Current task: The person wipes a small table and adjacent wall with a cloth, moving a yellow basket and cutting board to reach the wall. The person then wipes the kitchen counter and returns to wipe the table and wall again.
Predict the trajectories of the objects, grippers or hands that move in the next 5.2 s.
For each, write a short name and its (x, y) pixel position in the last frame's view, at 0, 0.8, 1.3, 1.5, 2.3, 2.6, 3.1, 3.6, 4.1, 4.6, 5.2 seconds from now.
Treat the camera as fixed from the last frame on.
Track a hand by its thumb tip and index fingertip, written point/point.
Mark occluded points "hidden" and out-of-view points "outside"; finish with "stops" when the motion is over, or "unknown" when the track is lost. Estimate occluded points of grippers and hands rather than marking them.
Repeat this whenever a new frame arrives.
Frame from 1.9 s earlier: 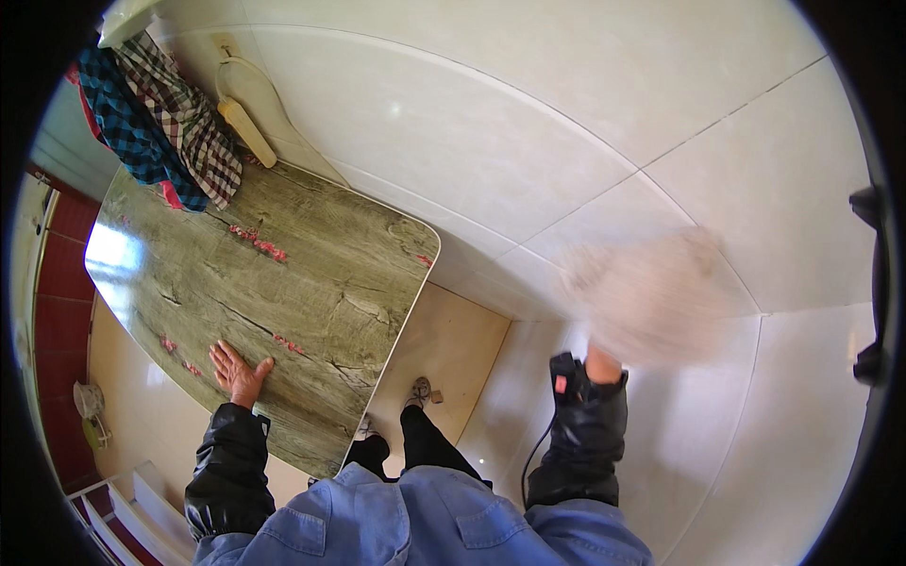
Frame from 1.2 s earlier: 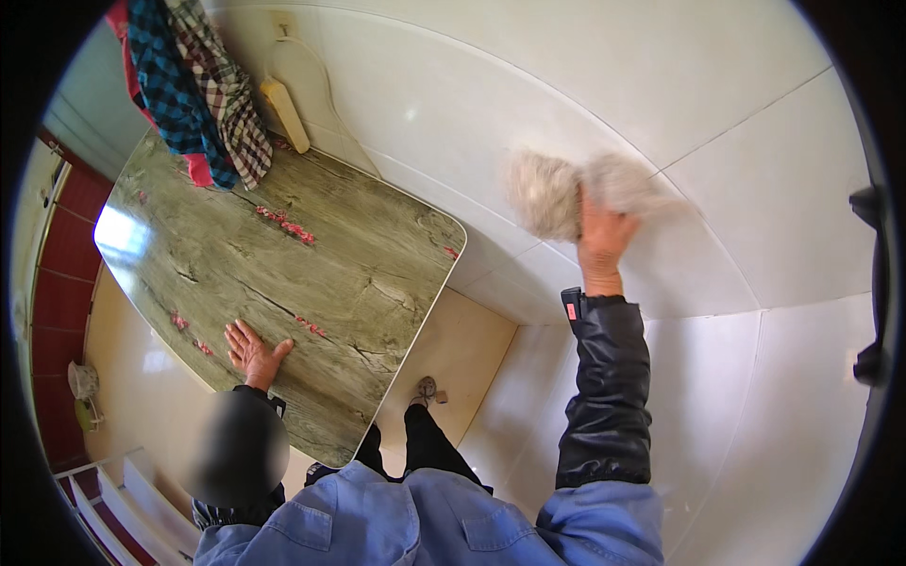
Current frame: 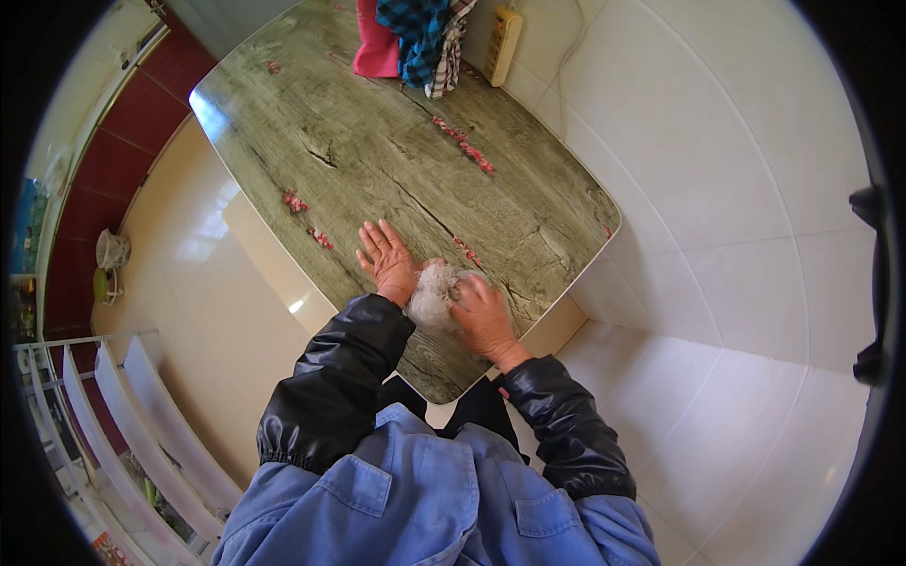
fluffy beige cleaning cloth: (444, 299) (517, 289) (585, 340) (776, 380) hidden hidden hidden hidden hidden (711, 504) (838, 447)
left hand: (434, 264)/(379, 222) (439, 261)/(384, 222) (418, 254)/(376, 216) (418, 247)/(382, 207) (483, 239)/(459, 195) unknown
right hand: (463, 317)/(459, 295) (508, 316)/(516, 297) (612, 354)/(612, 340) (777, 401)/(792, 381) unknown

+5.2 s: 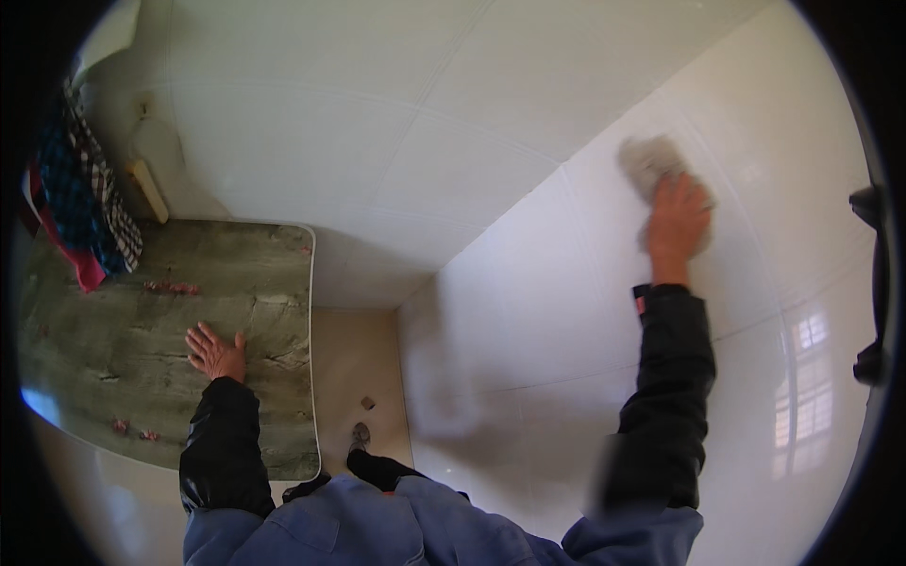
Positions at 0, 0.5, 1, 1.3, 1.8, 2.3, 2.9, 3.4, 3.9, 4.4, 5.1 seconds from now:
fluffy beige cleaning cloth: (658, 178) (535, 208) (480, 388) (475, 259) (440, 355) (427, 412) (405, 350) (439, 485) (464, 448) hidden hidden
right hand: (667, 199)/(671, 178) (543, 206)/(544, 201) (476, 382)/(479, 375) (479, 265)/(480, 256) (443, 349)/(445, 343) (427, 414)/(428, 409) (406, 356)/(409, 352) (437, 486)/(440, 478) (474, 441)/(477, 440) (466, 419)/(452, 400) (459, 414)/(453, 401)

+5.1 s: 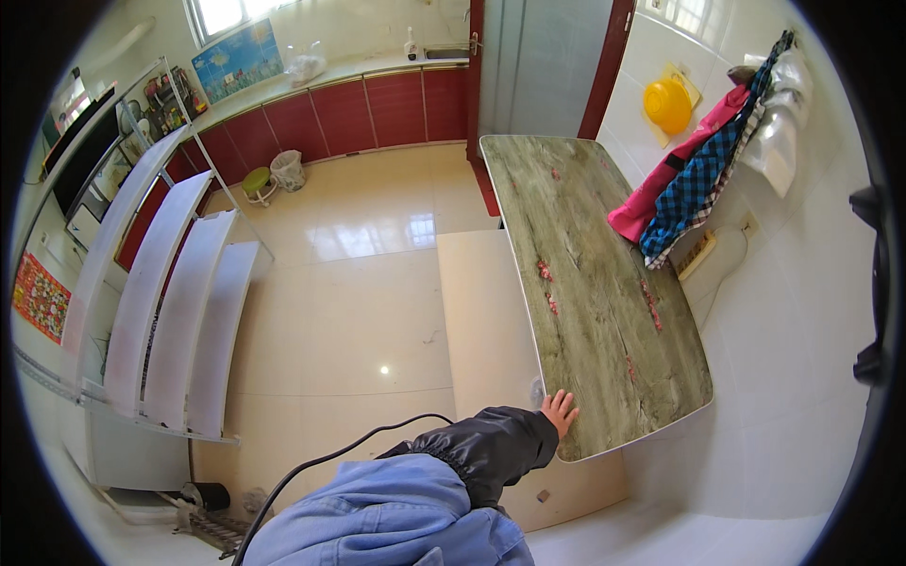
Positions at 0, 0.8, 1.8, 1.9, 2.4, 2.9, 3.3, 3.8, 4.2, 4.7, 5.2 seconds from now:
left hand: (556, 448)/(577, 407) (560, 454)/(587, 414) (566, 463)/(595, 414) (563, 463)/(593, 413) (570, 456)/(592, 421) (564, 457)/(588, 422) (568, 458)/(590, 427) (589, 481)/(613, 448) (608, 493)/(631, 460) (589, 435)/(610, 402) (583, 394)/(607, 358)
right hand: (620, 551)/(632, 542) outside unknown

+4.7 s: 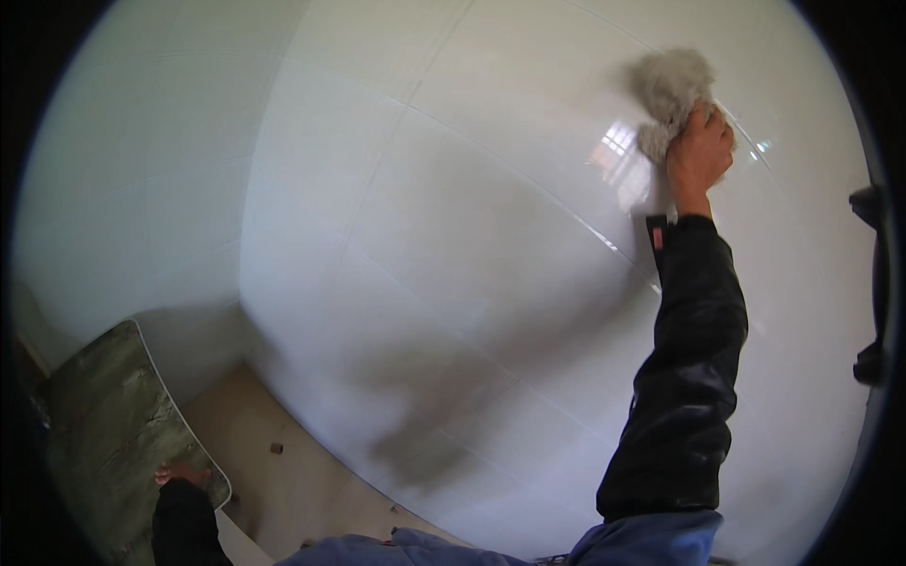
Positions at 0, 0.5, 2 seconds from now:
fluffy beige cleaning cloth: (674, 99) (376, 232) (380, 319)
left hand: (209, 477)/(171, 462) (178, 492)/(136, 473) (189, 497)/(154, 484)
right hand: (687, 121)/(690, 96) (399, 221)/(395, 211) (393, 322)/(382, 306)

